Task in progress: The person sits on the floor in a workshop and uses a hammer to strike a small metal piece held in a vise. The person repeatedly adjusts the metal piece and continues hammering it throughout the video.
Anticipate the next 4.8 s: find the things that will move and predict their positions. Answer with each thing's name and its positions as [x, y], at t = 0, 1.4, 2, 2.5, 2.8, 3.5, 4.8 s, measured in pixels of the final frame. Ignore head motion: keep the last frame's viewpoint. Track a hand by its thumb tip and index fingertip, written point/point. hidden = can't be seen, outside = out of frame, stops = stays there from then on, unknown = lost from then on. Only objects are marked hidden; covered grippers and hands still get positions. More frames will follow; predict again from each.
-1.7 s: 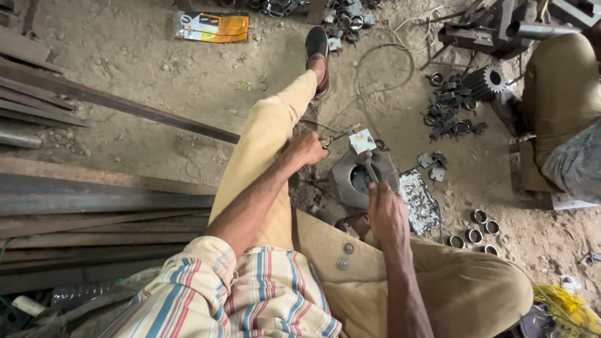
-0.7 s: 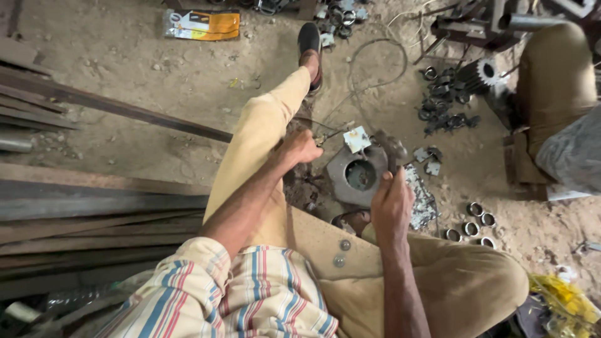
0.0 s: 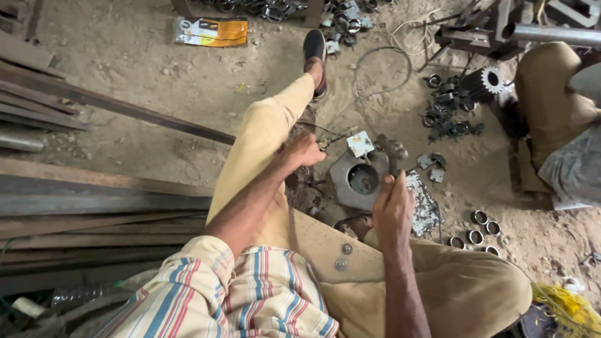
ball-peen hammer: [393, 164] [411, 166] [407, 164] [402, 159] [376, 164] [382, 165] [375, 163]
square metal plate with pin: [361, 144] [357, 149] [356, 151] [357, 149] [357, 153] [357, 156] [357, 145]
right hand: [385, 179]/[396, 172] [400, 178]/[403, 175] [401, 176]/[413, 169] [396, 176]/[405, 172] [376, 174]/[380, 175] [377, 181]/[386, 175] [373, 182]/[380, 178]

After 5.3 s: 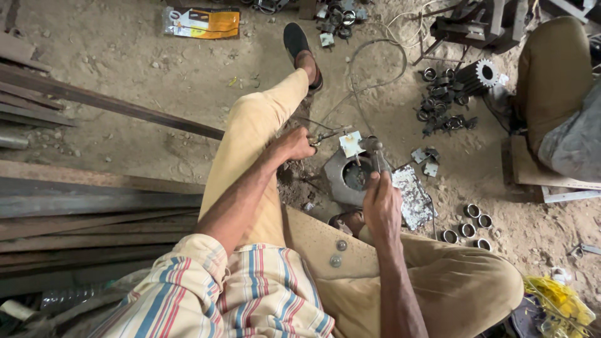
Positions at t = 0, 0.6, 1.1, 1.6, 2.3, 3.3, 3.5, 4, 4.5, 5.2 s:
ball-peen hammer: [376, 162] [379, 161] [370, 163] [367, 168] [365, 167] [379, 168] [370, 169] [379, 164] [365, 168] [364, 167]
right hand: [372, 179]/[379, 176] [374, 179]/[381, 172] [368, 179]/[376, 175] [365, 180]/[367, 186] [363, 180]/[367, 187] [373, 185]/[382, 179] [367, 182]/[372, 182] [374, 178]/[382, 174] [366, 178]/[369, 187] [363, 179]/[366, 182]

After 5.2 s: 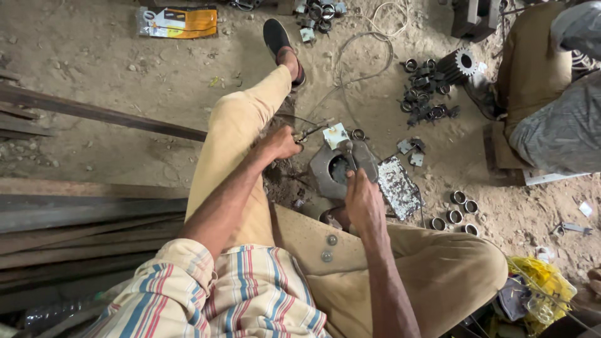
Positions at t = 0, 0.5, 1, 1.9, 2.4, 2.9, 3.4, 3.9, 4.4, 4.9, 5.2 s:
ball-peen hammer: [352, 161] [366, 158] [364, 163] [376, 158] [371, 173] [339, 185] [333, 190] [328, 195] [337, 174] [332, 161] [390, 163]
metal pliers: [303, 136] [304, 134] [297, 134] [334, 37] [327, 120] [365, 139] [367, 146] [374, 115] [302, 103] [251, 151] [282, 168]
square metal plate with pin: [335, 136] [336, 135] [323, 114] hidden hidden hidden hidden hidden hidden hidden hidden
square metal plate with pin: [405, 146] [405, 146] [405, 146] [405, 146] [405, 146] [405, 146] [405, 146] [402, 115] [343, 79] [292, 112] [324, 143]
left hand: [296, 146]/[290, 141] [296, 144]/[290, 140] [301, 142]/[297, 151] [347, 26]/[349, 34] [333, 124]/[331, 126] [362, 142]/[356, 145] [361, 149]/[358, 149] [372, 120]/[365, 118] [296, 118]/[297, 117] [246, 169]/[247, 153] [267, 181]/[271, 157]
right hand: [352, 173]/[355, 176] [363, 171]/[365, 166] [360, 174]/[367, 171] [375, 168]/[378, 173] [379, 179]/[380, 184] [358, 181]/[357, 184] [354, 178]/[353, 179] [364, 171]/[366, 171] [338, 186]/[348, 185] [337, 184]/[344, 171] [383, 178]/[386, 181]

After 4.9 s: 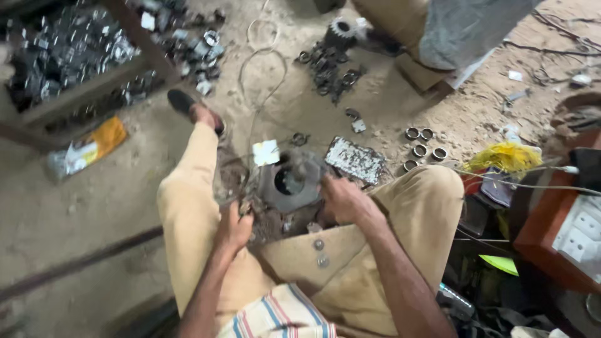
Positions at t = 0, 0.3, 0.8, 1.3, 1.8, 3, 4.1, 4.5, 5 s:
ball-peen hammer: [315, 178] [359, 159] [342, 163] [337, 153] [326, 171] [331, 170] [326, 165] [325, 165] [341, 172]
metal pliers: [247, 199] [278, 201] [289, 196] [296, 197] [303, 200] [304, 199] [291, 199] [289, 199] [302, 200]
square metal plate with pin: [266, 153] [303, 166] [314, 163] [318, 163] [323, 170] [326, 168] [316, 166] [313, 166] [327, 165]
left hand: [249, 215]/[245, 202] [271, 218]/[266, 196] [282, 213]/[275, 181] [292, 216]/[271, 181] [303, 220]/[282, 180] [299, 218]/[288, 178] [291, 212]/[281, 173] [288, 215]/[277, 176] [300, 215]/[288, 174]
right hand: [326, 195]/[328, 182] [359, 174]/[363, 175] [344, 175]/[349, 171] [342, 171]/[346, 151] [334, 187]/[325, 166] [340, 184]/[329, 161] [334, 185]/[326, 156] [335, 192]/[327, 157] [347, 192]/[345, 161]

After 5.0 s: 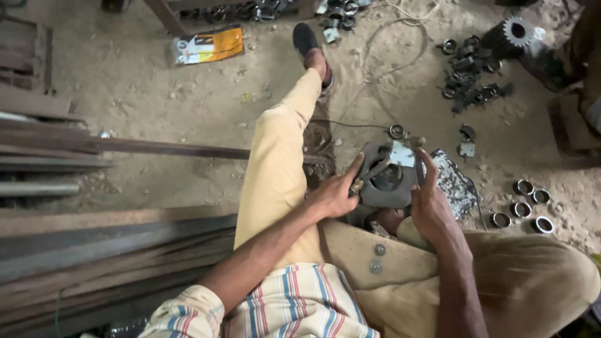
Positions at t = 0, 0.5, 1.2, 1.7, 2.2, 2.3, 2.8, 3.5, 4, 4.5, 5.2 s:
ball-peen hammer: [419, 167] [418, 170] [418, 168] [418, 168] [417, 167] [417, 167] [418, 168] [418, 167] [416, 165] [417, 161] [413, 179]
metal pliers: [362, 181] [363, 184] [361, 183] [362, 183] [361, 181] [361, 181] [361, 182] [359, 183] [357, 183] [353, 179] [335, 168]
square metal plate with pin: [403, 154] [401, 159] [401, 158] [401, 157] [400, 156] [400, 156] [401, 157] [400, 156] [398, 155] [392, 152] [370, 138]
left hand: [355, 196]/[357, 149] [354, 200]/[356, 153] [352, 198]/[355, 153] [353, 197]/[355, 152] [352, 198]/[354, 150] [351, 198]/[354, 151] [353, 199]/[355, 151] [353, 198]/[355, 152] [352, 196]/[355, 150] [352, 189]/[350, 149] [335, 181]/[334, 161]
right hand: [417, 191]/[429, 156] [415, 193]/[428, 158] [414, 190]/[428, 156] [415, 190]/[427, 156] [414, 190]/[426, 156] [414, 189]/[427, 155] [413, 189]/[426, 155] [414, 190]/[426, 156] [413, 188]/[423, 155] [416, 183]/[438, 148] [404, 201]/[419, 168]

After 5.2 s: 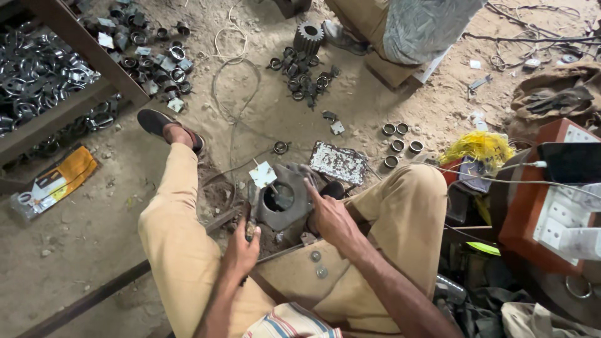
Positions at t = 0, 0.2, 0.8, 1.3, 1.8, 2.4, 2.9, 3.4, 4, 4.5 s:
ball-peen hammer: [312, 188] [314, 193] [301, 205] [307, 212] [307, 211] [309, 222] stops
metal pliers: [252, 218] [252, 222] [263, 216] stops
square metal plate with pin: [263, 175] [263, 178] [275, 177] [280, 175] stops
left hand: [258, 229]/[248, 212] [257, 230]/[245, 208] [265, 227]/[254, 211] [268, 225]/[256, 208] [270, 226]/[258, 206] [278, 226]/[261, 209] [277, 228]/[259, 206] stops
right hand: [317, 209]/[310, 177] [314, 212]/[322, 176] [298, 216]/[299, 186] [301, 228]/[312, 191] [302, 232]/[312, 191] stops

